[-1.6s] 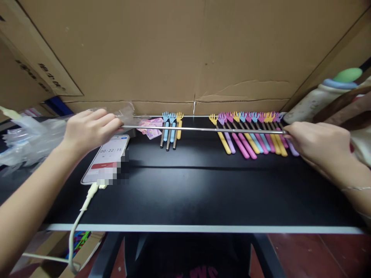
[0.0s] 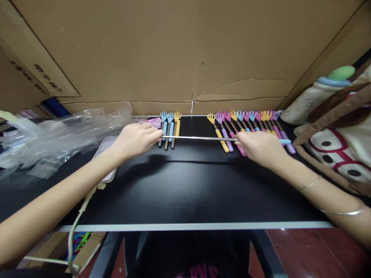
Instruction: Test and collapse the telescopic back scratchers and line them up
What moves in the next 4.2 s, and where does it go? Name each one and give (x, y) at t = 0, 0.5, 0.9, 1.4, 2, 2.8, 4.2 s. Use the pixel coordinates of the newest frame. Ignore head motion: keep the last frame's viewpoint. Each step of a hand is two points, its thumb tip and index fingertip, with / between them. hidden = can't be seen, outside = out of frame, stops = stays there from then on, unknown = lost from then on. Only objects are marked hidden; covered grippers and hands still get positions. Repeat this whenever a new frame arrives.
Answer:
blue telescopic back scratcher: (209, 139) (213, 146) (208, 141) (208, 143) (206, 144) (204, 144) (204, 149)
left hand: (160, 136)/(155, 139) (177, 146)/(170, 148) (172, 143)/(166, 140) (174, 142)/(170, 142) (169, 144)/(164, 144) (168, 142)/(162, 143) (166, 150)/(161, 152)
right hand: (237, 140)/(243, 146) (223, 145)/(234, 151) (228, 144)/(232, 146) (233, 144)/(237, 148) (229, 144)/(236, 148) (225, 146)/(232, 150) (230, 149)/(230, 147)

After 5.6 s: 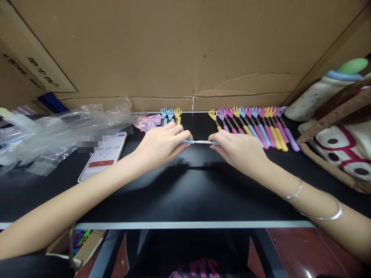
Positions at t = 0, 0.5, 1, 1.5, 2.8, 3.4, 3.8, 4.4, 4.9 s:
blue telescopic back scratcher: (205, 142) (200, 147) (208, 133) (206, 133) (205, 140) (203, 146) (205, 140) (208, 141) (206, 145)
left hand: (189, 143)/(186, 141) (188, 144)/(179, 147) (146, 130)/(135, 132) (106, 133)/(99, 136) (167, 140)/(158, 139) (184, 143)/(175, 144) (178, 141)/(172, 136) (188, 142)/(183, 137) (185, 144)/(178, 144)
right hand: (212, 143)/(213, 142) (202, 147)/(208, 147) (259, 133)/(268, 138) (296, 139)/(301, 137) (240, 145)/(246, 146) (218, 150)/(223, 151) (223, 144)/(228, 143) (213, 146)/(218, 143) (210, 148)/(216, 145)

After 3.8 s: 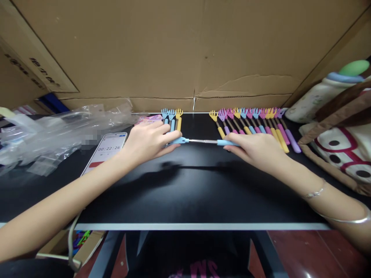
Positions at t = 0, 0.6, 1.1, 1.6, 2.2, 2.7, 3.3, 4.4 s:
blue telescopic back scratcher: (206, 141) (209, 142) (206, 146) (212, 135) (203, 134) (205, 134) (204, 149) (198, 158)
left hand: (178, 142)/(173, 137) (188, 143)/(183, 139) (186, 145)/(179, 145) (157, 133)/(147, 132) (107, 133)/(98, 130) (128, 132)/(119, 133) (197, 149)/(186, 148) (173, 161)/(177, 152)
right hand: (224, 146)/(229, 145) (214, 147)/(219, 144) (211, 150)/(216, 146) (243, 138)/(255, 141) (293, 138)/(296, 138) (270, 139)/(276, 138) (203, 150)/(210, 151) (219, 161)/(221, 158)

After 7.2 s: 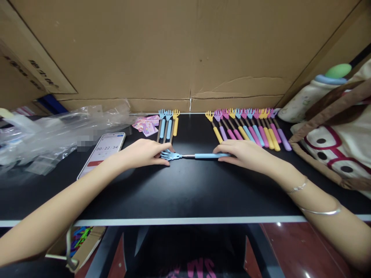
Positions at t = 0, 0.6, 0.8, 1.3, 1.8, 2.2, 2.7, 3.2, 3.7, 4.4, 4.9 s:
blue telescopic back scratcher: (195, 156) (196, 158) (197, 158) (207, 138) (213, 121) (211, 127) (208, 131) (212, 126) stops
left hand: (170, 163)/(169, 152) (172, 163)/(172, 152) (174, 167)/(173, 155) (172, 164)/(172, 153) (171, 160)/(175, 151) (170, 159)/(175, 150) (169, 157)/(176, 150) (169, 157)/(176, 149) (168, 156)/(175, 150) (169, 156)/(176, 149) (168, 145)/(173, 141)
right hand: (219, 157)/(217, 155) (213, 160)/(207, 156) (210, 159)/(207, 157) (224, 145)/(221, 144) (221, 126)/(215, 123) (218, 132)/(212, 128) (213, 135)/(207, 131) (212, 135)/(208, 127) (212, 133)/(210, 125) (201, 146)/(202, 149) (202, 147)/(202, 148)

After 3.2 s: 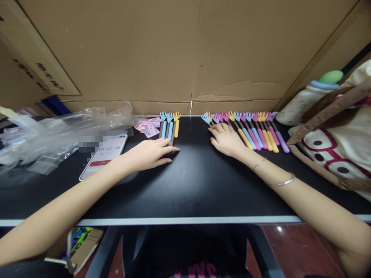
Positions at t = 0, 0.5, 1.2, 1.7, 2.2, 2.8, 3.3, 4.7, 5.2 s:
yellow scratcher claw with metal rod: (174, 130) (174, 130) (174, 130) (174, 130) (179, 130) (196, 154) (203, 164) (166, 141) (168, 143)
yellow handle sleeve: (177, 129) (177, 129) (177, 129) (177, 129) (181, 129) (200, 154) (208, 162) (214, 133) (219, 132)
left hand: (170, 158)/(177, 150) (170, 157)/(176, 151) (170, 157)/(177, 151) (169, 146)/(174, 142) (182, 139)/(181, 131) (199, 162)/(200, 155) (202, 167)/(204, 162) (175, 141)/(177, 139) (177, 143)/(179, 141)
right hand: (212, 137)/(208, 130) (212, 135)/(209, 127) (201, 147)/(202, 150) (202, 148)/(202, 150) (202, 148)/(200, 148) (202, 144)/(199, 144) (202, 149)/(204, 151) (215, 135)/(207, 131) (218, 133)/(212, 130)

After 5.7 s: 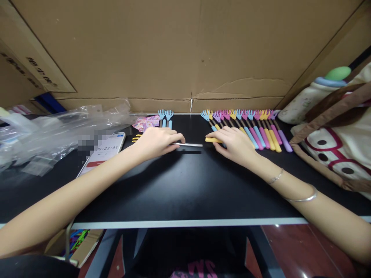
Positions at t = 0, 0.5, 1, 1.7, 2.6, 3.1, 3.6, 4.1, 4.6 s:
yellow scratcher claw with metal rod: (168, 143) (167, 144) (175, 139) (171, 138) stops
yellow handle sleeve: (217, 141) (215, 144) (221, 142) (218, 140) (219, 139) (219, 140) (220, 143) (220, 147) (221, 148)
left hand: (178, 144)/(180, 142) (176, 144)/(178, 142) (183, 141)/(185, 138) (181, 140)/(182, 139) (181, 141)/(185, 138) (182, 141)/(185, 138) (184, 140)/(184, 139) stops
right hand: (214, 141)/(209, 138) (212, 146)/(207, 145) (215, 143)/(209, 140) (215, 142)/(208, 139) (216, 141)/(210, 140) (215, 142)/(209, 140) (213, 144)/(208, 142) (213, 145)/(209, 147) (213, 144)/(210, 149)

